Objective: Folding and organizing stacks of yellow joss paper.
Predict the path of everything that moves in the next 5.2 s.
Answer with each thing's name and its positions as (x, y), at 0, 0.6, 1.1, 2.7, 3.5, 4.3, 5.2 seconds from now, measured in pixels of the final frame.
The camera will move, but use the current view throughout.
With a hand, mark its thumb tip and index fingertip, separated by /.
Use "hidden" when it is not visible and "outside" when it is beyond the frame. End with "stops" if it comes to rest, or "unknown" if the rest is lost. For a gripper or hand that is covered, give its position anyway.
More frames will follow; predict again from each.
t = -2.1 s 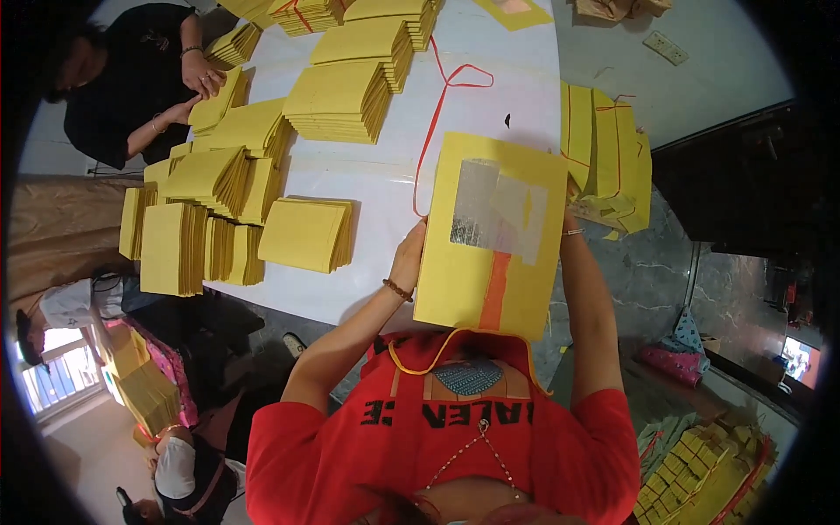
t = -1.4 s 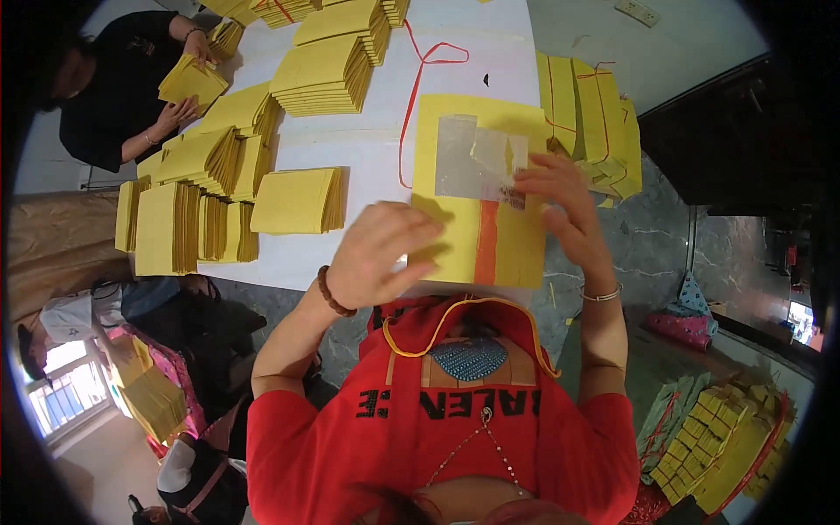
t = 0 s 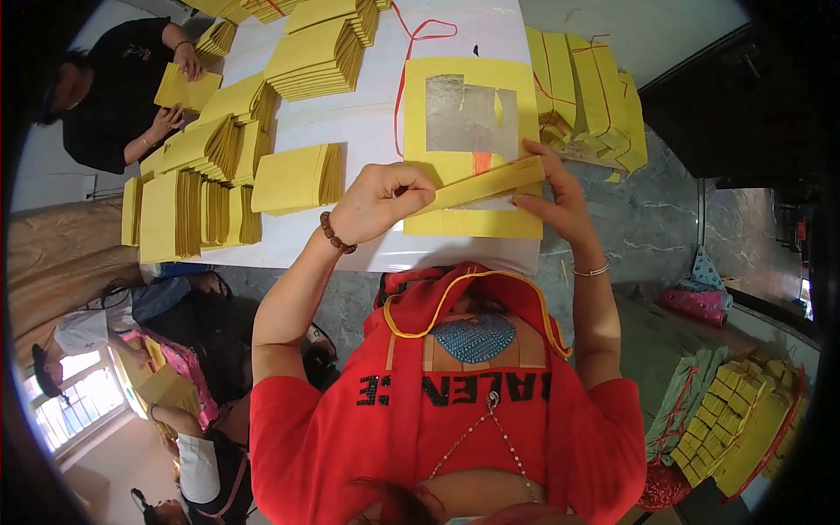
torn joss sheet with foil and orange stripe: (472, 138) (471, 138) (473, 137) (477, 144) (471, 162) (499, 140) (502, 125)
left hand: (425, 196)/(427, 197) (425, 194)/(426, 195) (444, 226)/(476, 196) (436, 213)/(441, 172) (415, 218)/(435, 190) (425, 184)/(435, 153) (410, 116)/(441, 108)
right hand: (518, 202)/(518, 167) (521, 198)/(516, 166) (525, 185)/(517, 167) (527, 198)/(523, 174) (516, 222)/(512, 196) (552, 150)/(550, 107) (560, 147)/(566, 104)

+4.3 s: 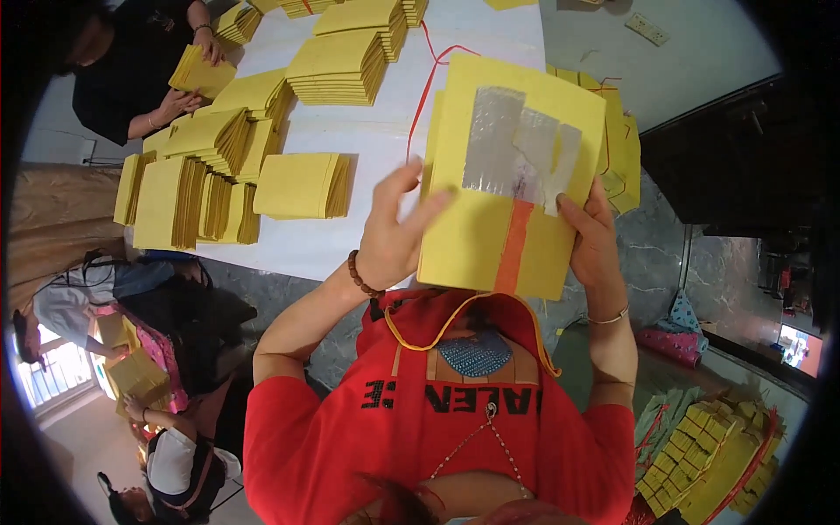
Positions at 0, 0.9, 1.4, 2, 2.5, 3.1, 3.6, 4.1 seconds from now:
torn joss sheet with foil and orange stripe: (512, 181) (519, 170) (531, 170) (534, 167) (522, 163) (511, 156) (541, 177) (549, 181)
thin bunch of yellow silver-foil sheets: hidden hidden hidden hidden (465, 160) (471, 99) (412, 85) (432, 80)
left hand: (441, 218)/(456, 191) (437, 150)/(466, 146) (460, 155)/(488, 161) (475, 153)/(482, 127) (479, 152)/(493, 141) (458, 110)/(488, 88) (368, 74)/(360, 18) (366, 70)/(348, 14)
right hand: (561, 200)/(564, 157) (569, 197)/(580, 156) (567, 193)/(574, 157) (574, 195)/(579, 156) (569, 194)/(593, 150) (558, 192)/(558, 163) (583, 210)/(583, 182) (577, 208)/(577, 182)

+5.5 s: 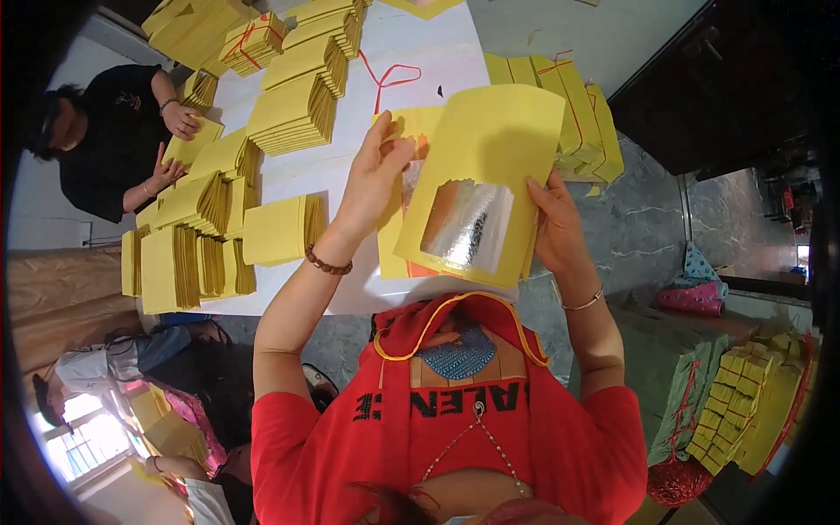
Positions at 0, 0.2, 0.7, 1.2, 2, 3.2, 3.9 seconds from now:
thin bunch of yellow silver-foil sheets: (483, 184) (483, 173) (467, 172) (355, 135) (371, 140) (470, 108) (599, 97)
left hand: (407, 141)/(391, 115) (386, 126)/(412, 125) (426, 170)/(419, 133) (310, 143)/(300, 111) (327, 147)/(317, 110) (421, 109)/(410, 58) (364, 103)/(380, 85)
right hand: (534, 180)/(523, 155) (544, 173)/(533, 143) (531, 171)/(521, 147) (541, 174)/(528, 150) (519, 187)/(516, 178) (522, 104)/(512, 85) (613, 126)/(602, 97)

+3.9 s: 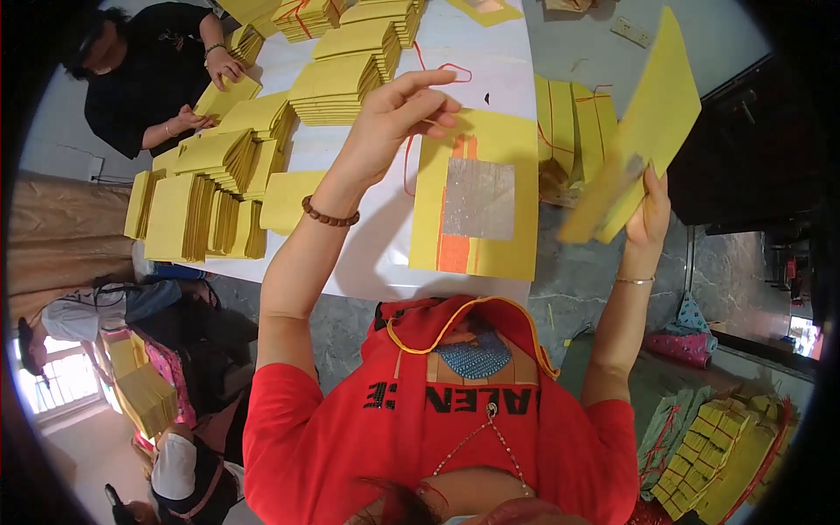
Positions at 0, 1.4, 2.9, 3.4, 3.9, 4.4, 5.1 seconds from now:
thin bunch of yellow silver-foil sheets: (643, 138) (614, 184) (544, 158) (511, 168) (483, 209) (484, 185) (485, 172)
left hand: (434, 91)/(449, 78) (575, 186)/(583, 193) (500, 165)/(489, 109) (430, 175)/(457, 154) (436, 241)/(452, 219) (442, 227)/(447, 201) (442, 191)/(420, 135)
right hand: (651, 166)/(645, 138) (609, 180)/(583, 153) (575, 181)/(571, 158) (555, 185)/(545, 159) (552, 251)/(553, 214) (536, 229)/(531, 219) (530, 211)/(530, 188)

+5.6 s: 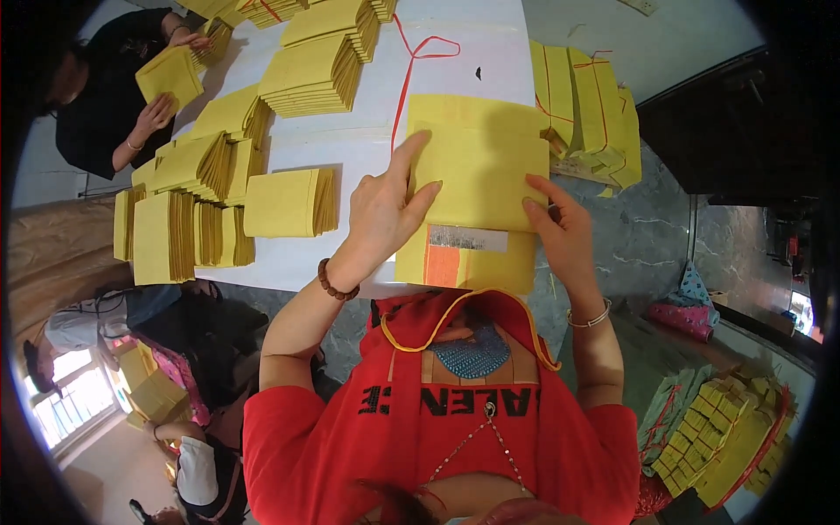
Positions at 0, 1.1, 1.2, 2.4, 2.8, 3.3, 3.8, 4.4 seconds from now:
thin bunch of yellow silver-foil sheets: (476, 164) (474, 164) (475, 164) (454, 148) (276, 195) (288, 201) (267, 190) (401, 133)
left hand: (434, 188)/(414, 133) (485, 198)/(482, 138) (482, 187)/(471, 126) (445, 174)/(460, 147) (265, 215)/(270, 190) (277, 223)/(284, 197) (266, 216)/(264, 189) (356, 165)/(364, 132)
right hand: (530, 207)/(530, 183) (484, 214)/(495, 164) (484, 215)/(494, 165) (572, 200)/(568, 166) (551, 201)/(544, 173) (548, 202)/(539, 177) (544, 200)/(535, 173) (454, 224)/(444, 172)

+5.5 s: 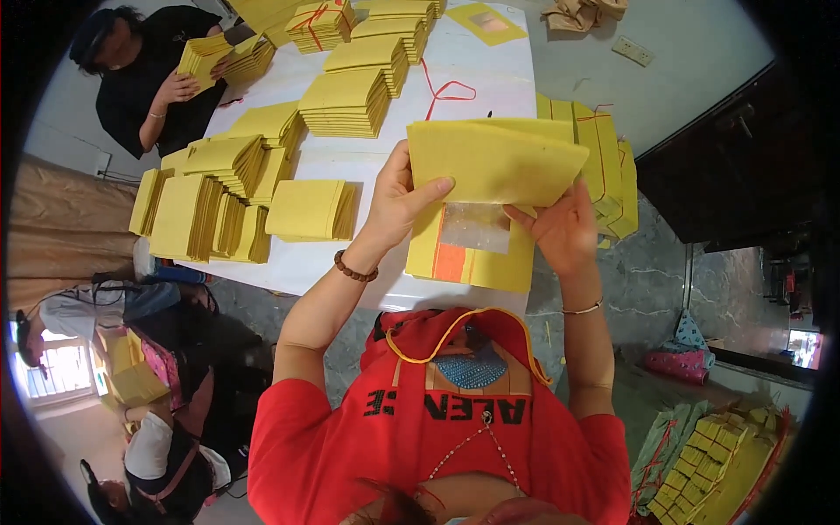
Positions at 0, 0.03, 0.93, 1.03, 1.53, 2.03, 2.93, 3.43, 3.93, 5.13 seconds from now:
thin bunch of yellow silver-foil sheets: (496, 161) (496, 165) (483, 202) (486, 194) (508, 175) (524, 177) (539, 181) stops
left hand: (452, 181)/(438, 137) (453, 184)/(439, 140) (432, 150)/(438, 132) (423, 140)/(437, 125) (450, 144)/(470, 144) (494, 133)/(511, 140) (526, 156)/(522, 155) (513, 142)/(521, 125) (534, 153)/(534, 128) (526, 132)/(533, 120)
right hand: (579, 183)/(547, 158) (579, 183)/(544, 159) (536, 192)/(523, 177) (540, 187)/(526, 175) (561, 180)/(545, 164) (569, 159)/(564, 144) (552, 139)/(545, 116) (560, 141)/(555, 114) stops

